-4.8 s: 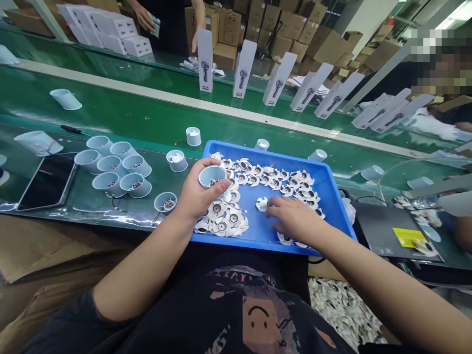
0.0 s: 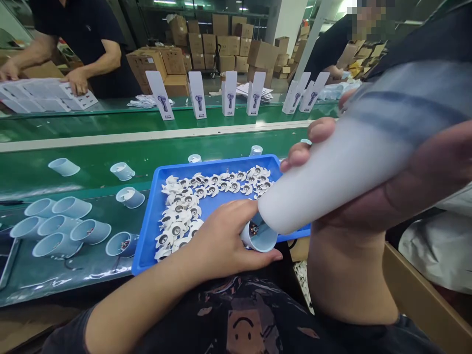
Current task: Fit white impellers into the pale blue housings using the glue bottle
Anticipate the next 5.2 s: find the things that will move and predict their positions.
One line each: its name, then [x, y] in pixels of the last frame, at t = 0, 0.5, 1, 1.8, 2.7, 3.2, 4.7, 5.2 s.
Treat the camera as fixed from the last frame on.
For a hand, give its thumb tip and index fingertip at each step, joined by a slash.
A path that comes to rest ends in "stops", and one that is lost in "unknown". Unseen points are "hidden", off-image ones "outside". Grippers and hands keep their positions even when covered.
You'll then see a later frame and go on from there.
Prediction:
white glue bottle with green cap: [369, 148] [369, 157] [370, 168] stops
pale blue housing: [260, 234] [225, 230] [115, 217] [112, 226] [118, 217] [141, 239] [71, 160] hidden
white impeller: hidden hidden hidden [228, 213] [199, 223] [207, 220] [76, 158] hidden
left hand: [278, 254]/[272, 220] [234, 247]/[235, 205] [120, 230]/[115, 199] [113, 236]/[121, 203] [121, 220]/[116, 200] [149, 251]/[147, 214] [84, 167]/[65, 150] [114, 153]/[110, 152]

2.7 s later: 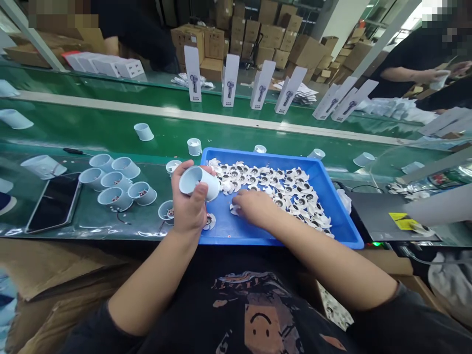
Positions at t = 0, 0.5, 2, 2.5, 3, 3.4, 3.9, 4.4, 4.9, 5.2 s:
white glue bottle with green cap: [444, 207] [444, 207] [444, 207] [444, 207] [457, 215] outside outside outside [451, 201] [451, 201]
pale blue housing: [199, 184] [211, 209] [140, 122] hidden hidden hidden hidden hidden hidden hidden
pale blue housing: hidden hidden hidden [167, 126] [195, 67] [295, 222] [332, 240] [299, 217] [226, 192] [230, 195]
white impeller: [235, 208] [246, 208] [140, 121] hidden hidden hidden hidden hidden hidden hidden
left hand: [209, 187]/[193, 168] [221, 222]/[215, 188] [149, 131]/[136, 112] [176, 124]/[171, 122] [201, 61]/[189, 58] [315, 246]/[302, 213] [355, 255]/[336, 231] [309, 231]/[302, 201] [244, 197]/[230, 181] [236, 202]/[230, 180]

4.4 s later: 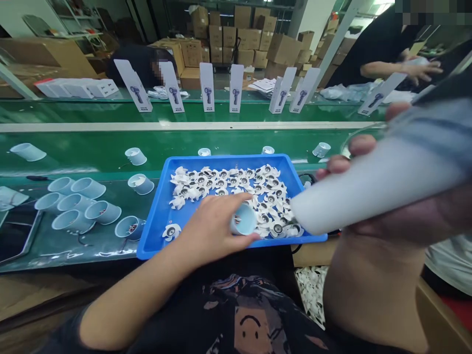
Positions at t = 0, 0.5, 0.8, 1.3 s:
white glue bottle with green cap: [380, 176] [369, 186] stops
pale blue housing: [243, 219] [175, 203] [183, 204] [185, 208]
white impeller: hidden [222, 207] [226, 211] [213, 202]
left hand: [252, 233]/[248, 201] [192, 205]/[182, 190] [188, 211]/[183, 189] [191, 218]/[187, 193]

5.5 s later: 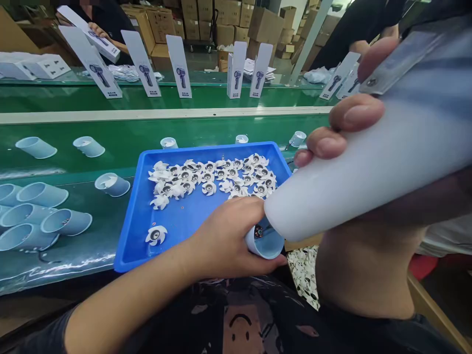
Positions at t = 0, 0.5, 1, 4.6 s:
white glue bottle with green cap: hidden hidden [360, 176] [351, 148]
pale blue housing: [265, 239] [247, 232] [164, 207] hidden
left hand: [286, 258]/[279, 227] [254, 254]/[261, 210] [186, 209]/[174, 188] [196, 223]/[201, 195]

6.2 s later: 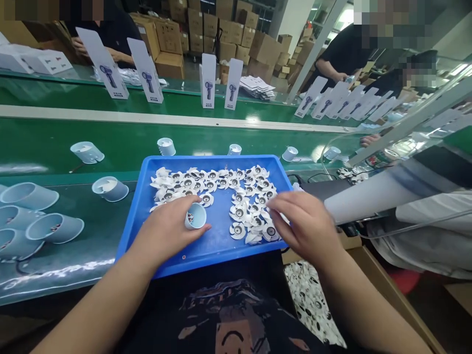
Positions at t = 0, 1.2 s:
white impeller: [237, 230] [207, 222]
left hand: [205, 225]/[201, 202] [209, 236]/[209, 207]

